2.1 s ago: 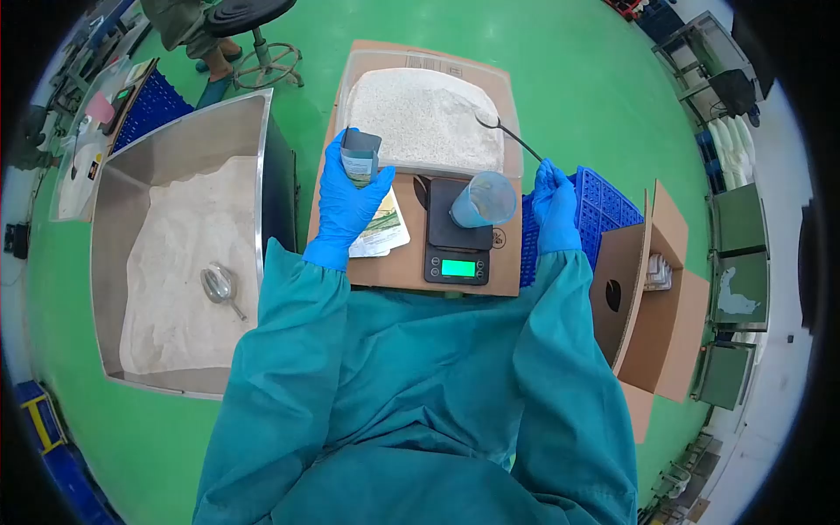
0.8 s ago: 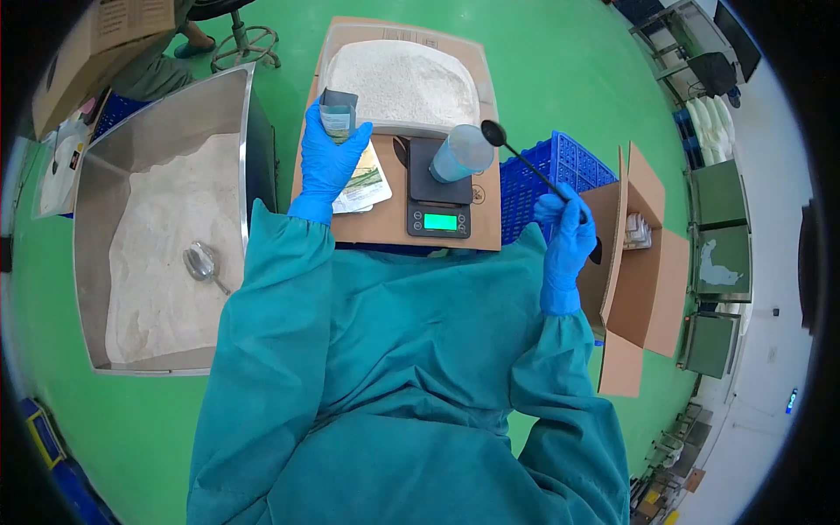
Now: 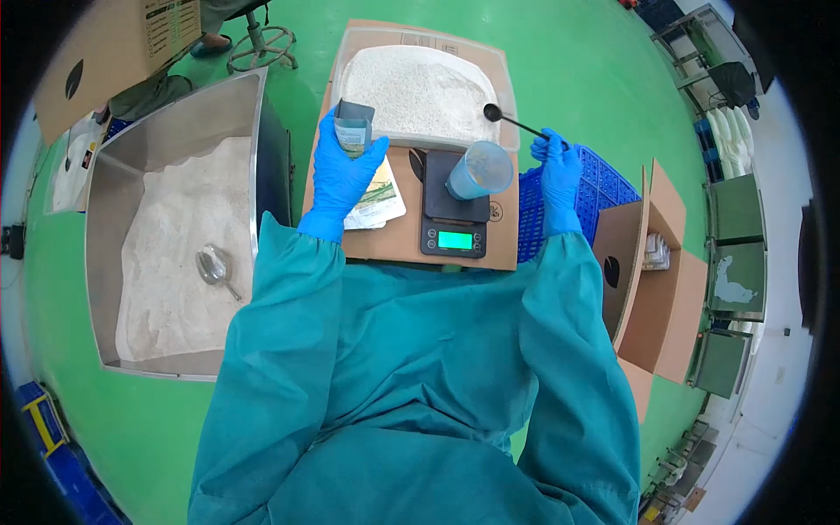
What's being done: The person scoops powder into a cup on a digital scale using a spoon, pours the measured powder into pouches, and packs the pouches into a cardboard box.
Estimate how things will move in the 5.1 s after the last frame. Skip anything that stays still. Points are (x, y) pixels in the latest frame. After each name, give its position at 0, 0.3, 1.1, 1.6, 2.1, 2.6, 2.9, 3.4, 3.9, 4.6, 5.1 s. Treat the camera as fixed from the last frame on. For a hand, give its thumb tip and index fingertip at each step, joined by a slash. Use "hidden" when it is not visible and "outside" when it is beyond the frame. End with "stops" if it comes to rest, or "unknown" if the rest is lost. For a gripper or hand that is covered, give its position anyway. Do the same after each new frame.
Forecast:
black long-handled spoon: (522, 126) (493, 125) (554, 142) (534, 203) (546, 195) (553, 196) (552, 196) (558, 155) (548, 192) (549, 190) (516, 130)
right hand: (557, 136)/(546, 132) (528, 128)/(515, 127) (601, 187)/(586, 174) (574, 235)/(564, 218) (597, 234)/(580, 218) (600, 234)/(584, 217) (599, 234)/(583, 217) (604, 206)/(590, 191) (597, 227)/(581, 213) (595, 225)/(579, 211) (555, 143)/(540, 138)

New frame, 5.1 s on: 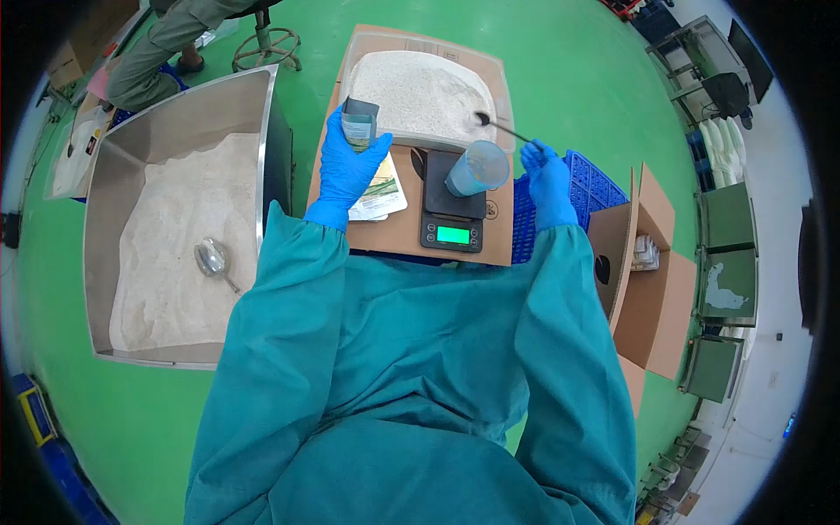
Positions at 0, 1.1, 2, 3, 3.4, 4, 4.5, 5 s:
printed foil pouch: (358, 125) (361, 122) (367, 128) (352, 131) (350, 122) (337, 117) (349, 123) (360, 125)
left hand: (391, 137)/(357, 108) (392, 135)/(358, 105) (397, 146)/(370, 107) (384, 144)/(355, 111) (379, 132)/(350, 116) (362, 123)/(359, 120) (384, 134)/(353, 115) (394, 141)/(358, 102)
right hand: (548, 145)/(534, 141) (523, 197)/(522, 196) (543, 159)/(545, 159) (532, 176)/(532, 190) (512, 184)/(506, 179) (507, 161)/(504, 155) (507, 177)/(507, 177) (506, 181)/(510, 186)

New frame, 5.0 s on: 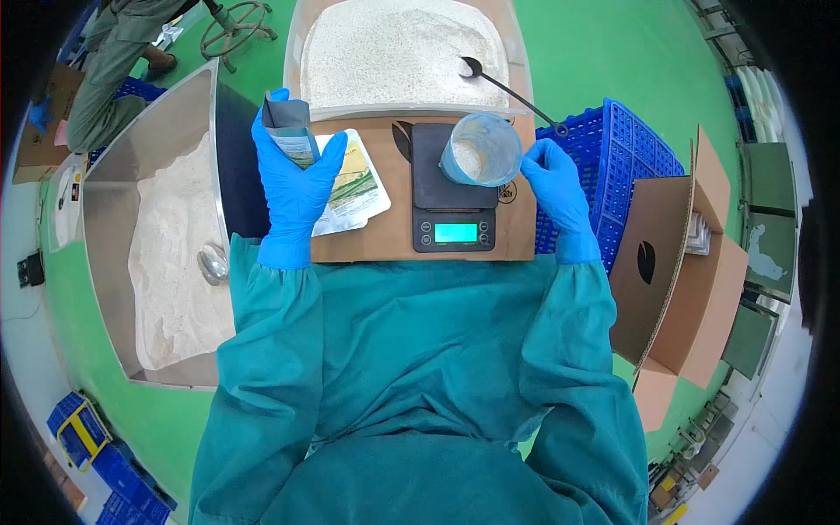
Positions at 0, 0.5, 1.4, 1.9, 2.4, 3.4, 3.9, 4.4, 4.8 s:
translucent blue plastic cup: (480, 151) (480, 151) (480, 151) (480, 151) (484, 151) (556, 250) (490, 272) (484, 271) (479, 270)
printed foil pouch: (290, 131) (285, 130) (289, 131) (291, 131) (291, 131) (414, 255) (424, 281) (428, 272) (423, 272)
right hand: (523, 159)/(529, 165) (524, 166)/(521, 131) (469, 202)/(534, 107) (468, 195)/(530, 106) (461, 190)/(520, 107) (506, 312)/(604, 224) (496, 329)/(465, 265) (493, 328)/(418, 250) (488, 330)/(399, 248)

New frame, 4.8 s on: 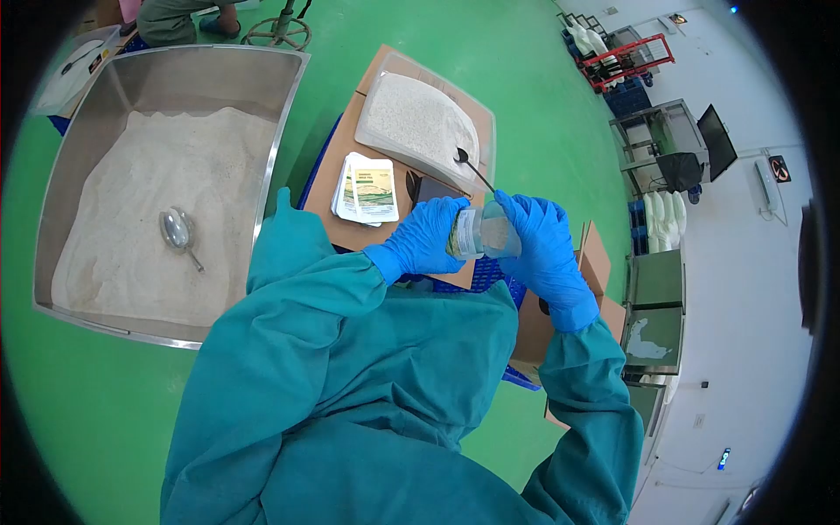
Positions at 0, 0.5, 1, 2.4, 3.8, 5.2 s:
translucent blue plastic cup: (499, 231) (497, 230) (495, 226) (508, 157) (482, 192) (468, 201)
printed foil pouch: (463, 234) (462, 232) (462, 229) (440, 185) (452, 198) (435, 181)
left hand: (461, 254)/(466, 205) (462, 252)/(465, 204) (460, 250)/(463, 202) (446, 207)/(439, 155) (454, 223)/(444, 171) (446, 203)/(432, 152)
right hand: (506, 254)/(501, 193) (505, 251)/(499, 191) (506, 245)/(494, 185) (499, 164)/(533, 145) (499, 208)/(463, 158) (501, 224)/(538, 204)

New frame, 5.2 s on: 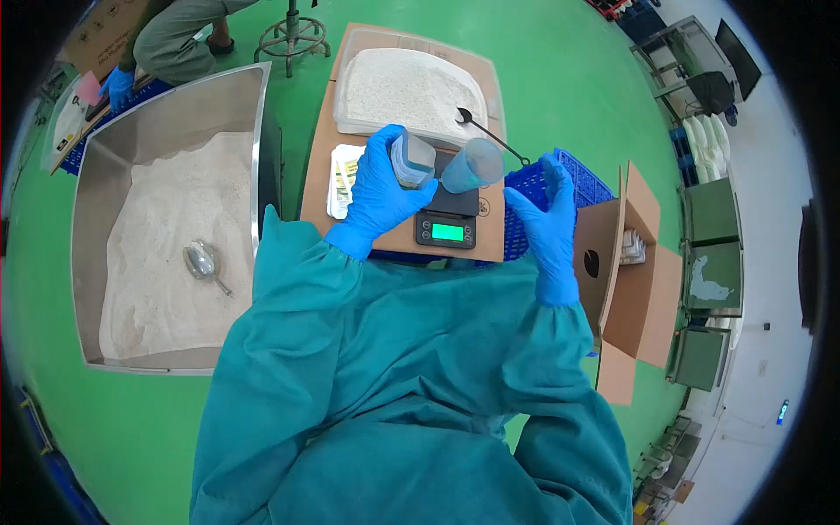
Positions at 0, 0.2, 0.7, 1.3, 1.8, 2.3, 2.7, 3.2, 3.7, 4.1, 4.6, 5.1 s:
printed foil pouch: (412, 160) (465, 251) (481, 370) (489, 397) (499, 395) (488, 384) (458, 373) (532, 385) (653, 252) (627, 239) (624, 237) (631, 256)
left hand: (432, 183)/(398, 129) (477, 272)/(456, 213) (496, 375)/(475, 346) (491, 423)/(495, 392) (514, 424)/(519, 392) (506, 414)/(523, 380) (466, 381)/(480, 359) (512, 400)/(530, 352) (431, 296)/(412, 309) (434, 293)/(417, 303) stops
right hand: (505, 193)/(549, 158) (511, 303)/(525, 270) (509, 403)/(515, 389) (535, 424)/(531, 413) (527, 414)/(537, 377) (480, 390)/(478, 372) (500, 391)/(512, 363) (572, 409)/(572, 396) (662, 259)/(662, 256) (625, 239)/(627, 238) (625, 237)/(629, 234) (647, 232)/(651, 230)

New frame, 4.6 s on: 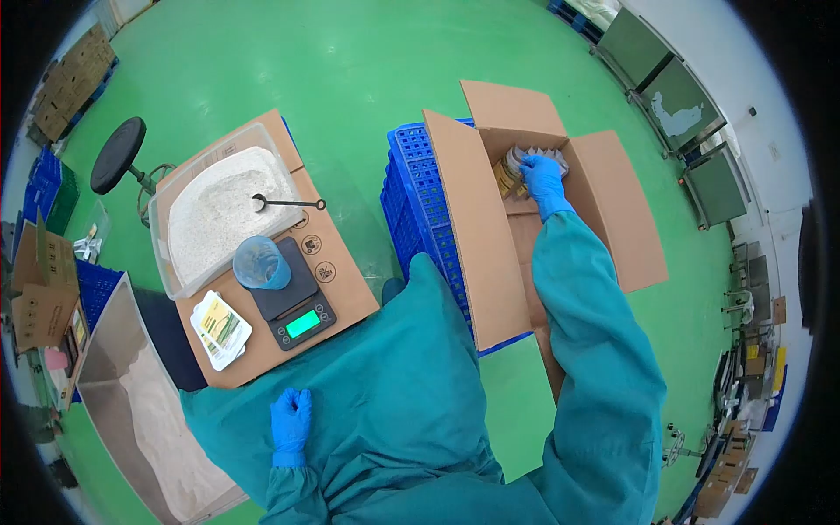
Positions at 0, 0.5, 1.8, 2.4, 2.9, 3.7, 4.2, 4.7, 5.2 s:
printed foil pouch: (518, 167) (538, 185) stops
printed foil pouch: (222, 328) (222, 328) (188, 339) (286, 471) (308, 498) (304, 471) (310, 468) (310, 495) (317, 494)
left hand: (305, 393)/(299, 409) (303, 395)/(296, 409) (196, 360)/(193, 360) (289, 482)/(285, 475) (329, 521)/(295, 473) (317, 478)/(271, 449) (315, 480)/(273, 451) (327, 503)/(306, 467) (333, 513)/(319, 473)
right hand: (519, 166)/(523, 158) (527, 148)/(535, 139) (306, 342)/(312, 339) (319, 492)/(291, 493) (325, 494)/(311, 491) (315, 484)/(312, 471) (318, 484)/(307, 468) (344, 522)/(317, 502) (345, 522)/(331, 494)

